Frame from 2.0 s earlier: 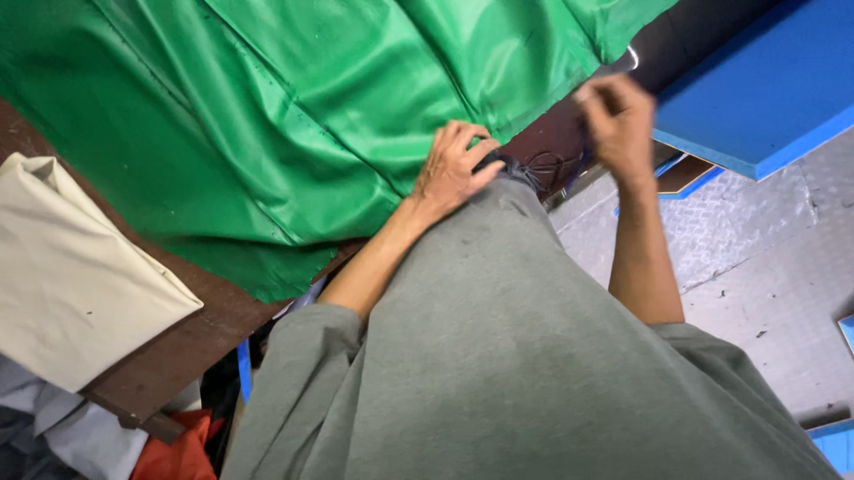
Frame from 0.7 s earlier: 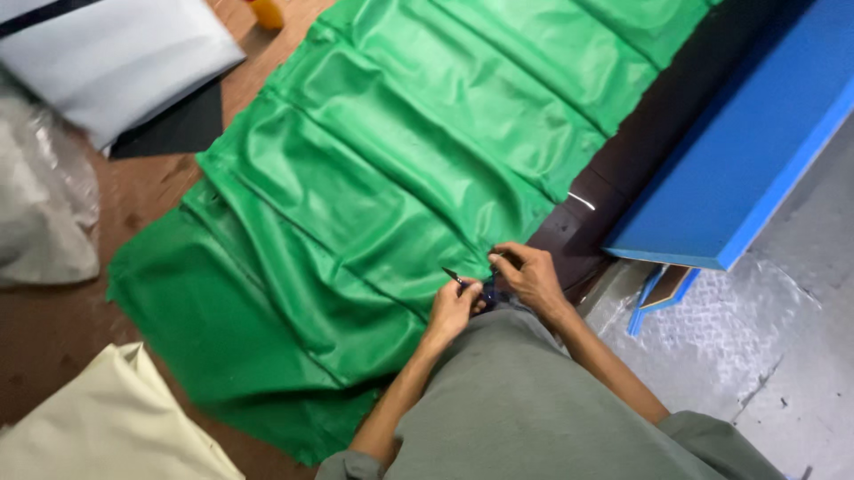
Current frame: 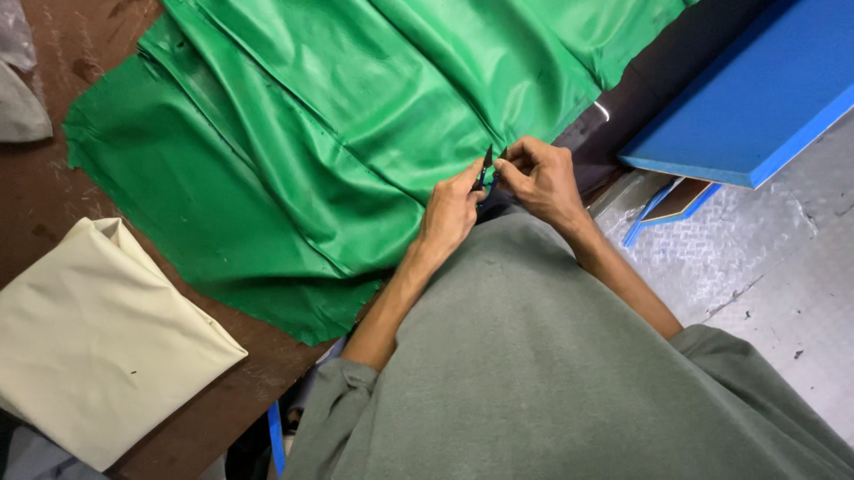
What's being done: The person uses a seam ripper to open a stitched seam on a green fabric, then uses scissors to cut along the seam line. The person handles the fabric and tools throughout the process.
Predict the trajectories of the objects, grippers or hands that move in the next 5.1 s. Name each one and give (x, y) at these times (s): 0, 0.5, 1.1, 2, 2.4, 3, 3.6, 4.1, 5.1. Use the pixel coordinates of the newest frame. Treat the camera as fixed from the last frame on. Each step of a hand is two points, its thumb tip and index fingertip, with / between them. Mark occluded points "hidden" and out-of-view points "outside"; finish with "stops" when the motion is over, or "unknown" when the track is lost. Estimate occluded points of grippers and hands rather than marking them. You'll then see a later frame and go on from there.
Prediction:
green fabric sheet: (387, 80) (387, 84) (389, 89) (373, 106) (386, 100) (388, 90) (383, 78) (378, 86) (381, 101)
small dark blue thread snips: (483, 176) (492, 185) (497, 191) (533, 170) (532, 164) (533, 167) (543, 166) (549, 159) (549, 196)
left hand: (476, 192)/(484, 151) (481, 200)/(496, 164) (491, 206)/(501, 172) (497, 171)/(508, 157) (508, 173)/(512, 160) (501, 164)/(501, 160) (506, 157)/(504, 152) (509, 158)/(508, 152) (514, 173)/(513, 163)
right hand: (498, 159)/(507, 162) (505, 165)/(507, 169) (510, 175)/(506, 178) (513, 167)/(515, 174) (511, 175)/(515, 175) (511, 177)/(517, 170) (514, 167)/(524, 160) (526, 168)/(530, 157) (544, 174)/(552, 175)

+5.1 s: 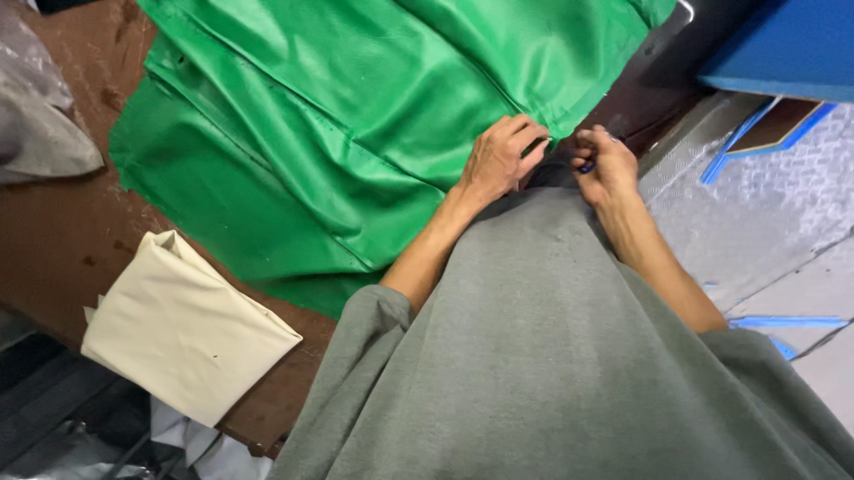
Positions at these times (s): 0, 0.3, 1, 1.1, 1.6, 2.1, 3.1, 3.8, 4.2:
green fabric sheet: (387, 87) (368, 110) (383, 147) (374, 153) (372, 137) (358, 122) (332, 142) (371, 73) outside
small dark blue thread snips: (594, 157) (671, 162) (534, 188) (514, 194) (502, 182) (495, 154) (473, 213) (497, 174) (529, 12)
left hand: (545, 145)/(543, 134) (479, 151)/(469, 142) (466, 218)/(463, 205) (464, 215)/(460, 204) (463, 208)/(457, 193) (442, 198)/(436, 187) (447, 219)/(441, 213) (450, 223)/(445, 211) (465, 216)/(465, 204)
right hand: (587, 131)/(598, 132) (673, 132)/(689, 137) (524, 202)/(519, 174) (501, 213)/(488, 186) (485, 188)/(479, 181) (482, 167)/(483, 156) (470, 226)/(488, 219) (482, 179)/(493, 165) (513, 21)/outside

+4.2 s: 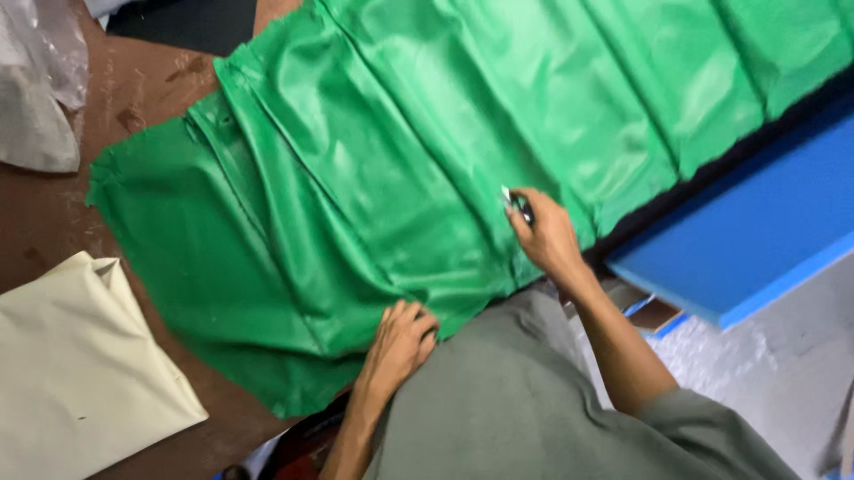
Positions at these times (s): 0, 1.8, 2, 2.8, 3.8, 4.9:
green fabric sheet: (447, 160) (429, 219) (418, 260) (385, 294) (372, 306) (368, 310)
large red-handled scissors: hidden hidden hidden (495, 407) (474, 418) (476, 422)
left hand: (431, 338)/(433, 327) (430, 339)/(424, 344) (440, 348)/(430, 342) (440, 352)/(421, 342) (438, 361)/(421, 350) (434, 364)/(419, 356)

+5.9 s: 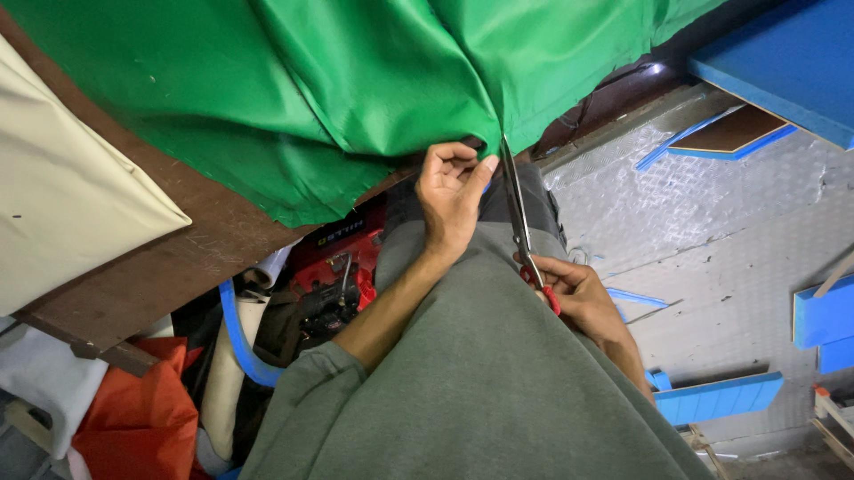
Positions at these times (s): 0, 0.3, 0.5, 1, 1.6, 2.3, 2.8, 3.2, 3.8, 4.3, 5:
green fabric sheet: (407, 64) (402, 64) (402, 59) (396, 58) (398, 62) (401, 60) (397, 59) (396, 59) (396, 64) (398, 65) (381, 65)
large red-handled scissors: (522, 237) (523, 233) (520, 235) (521, 233) (515, 234) (513, 225) (513, 225) (512, 229) (516, 227) (517, 227) (534, 220)
left hand: (490, 163)/(471, 150) (490, 163)/(471, 152) (490, 163)/(472, 149) (475, 152)/(483, 129) (479, 150)/(475, 129) (479, 155)/(477, 135) (478, 158)/(476, 138) (476, 161)/(474, 143) (480, 164)/(476, 145) (478, 161)/(477, 143) (478, 108)/(480, 94)
right hand: (532, 298)/(524, 261) (531, 291)/(522, 255) (530, 293)/(521, 256) (528, 293)/(520, 257) (526, 297)/(515, 258) (522, 290)/(513, 248) (520, 288)/(513, 248) (520, 293)/(512, 253) (521, 289)/(515, 250) (524, 291)/(517, 249) (560, 276)/(537, 243)

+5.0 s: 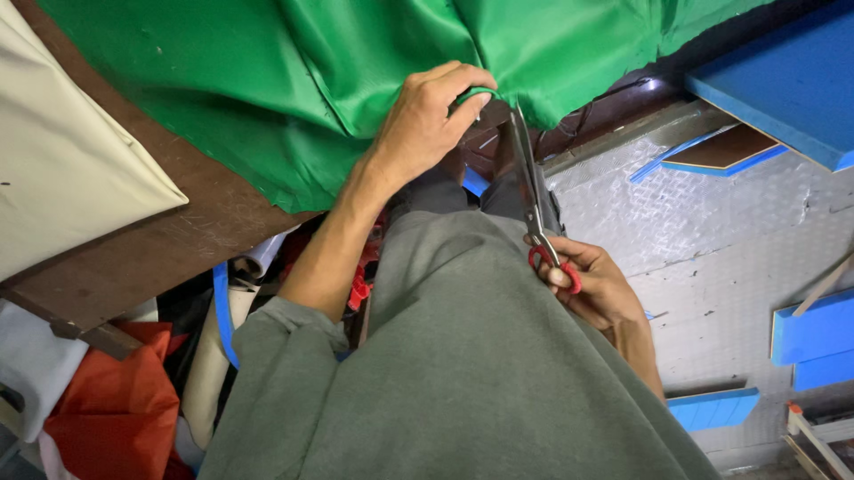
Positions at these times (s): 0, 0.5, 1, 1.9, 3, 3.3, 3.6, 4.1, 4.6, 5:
green fabric sheet: (394, 47) (380, 51) (393, 24) outside (456, 24) (445, 31) (418, 27) (384, 42) (380, 44) (376, 43)
large red-handled scissors: (534, 216) (533, 229) (625, 81) outside (561, 24) (572, 38) (572, 136) (530, 218) (522, 210) (522, 208)
right hand: (556, 272)/(534, 240) (551, 291)/(537, 255) (587, 169)/(605, 111) outside (548, 93)/(563, 53) (555, 108)/(572, 64) (583, 207)/(581, 161) (556, 277)/(542, 250) (538, 271)/(531, 237) (539, 270)/(530, 237)

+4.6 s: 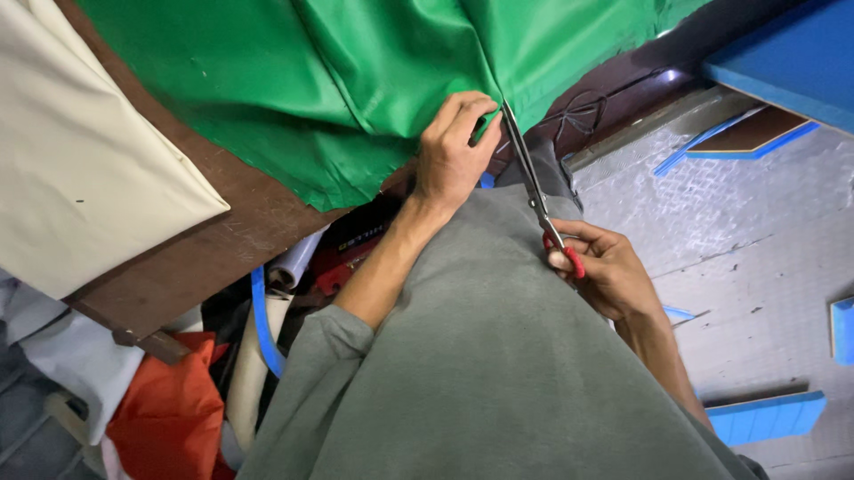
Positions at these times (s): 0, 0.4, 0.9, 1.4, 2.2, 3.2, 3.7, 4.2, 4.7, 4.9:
large red-handled scissors: (536, 201) (536, 200) (537, 202) (538, 201) (542, 204) (530, 193) (529, 188) (524, 185) stops
left hand: (496, 117)/(490, 103) (495, 118)/(487, 104) (496, 119)/(488, 105) (496, 120)/(487, 106) (482, 122)/(477, 112) (478, 127)/(473, 118) (470, 127)/(462, 120) (470, 128)/(462, 121) (467, 128)/(460, 123) (462, 129)/(456, 124)
right hand: (555, 258)/(547, 228) (556, 257)/(546, 227) (551, 258)/(546, 227) (553, 259)/(548, 227) (558, 262)/(551, 229) (549, 248)/(539, 220) (552, 242)/(539, 213) (548, 238)/(534, 209) (542, 238)/(531, 210) (540, 241)/(529, 210)

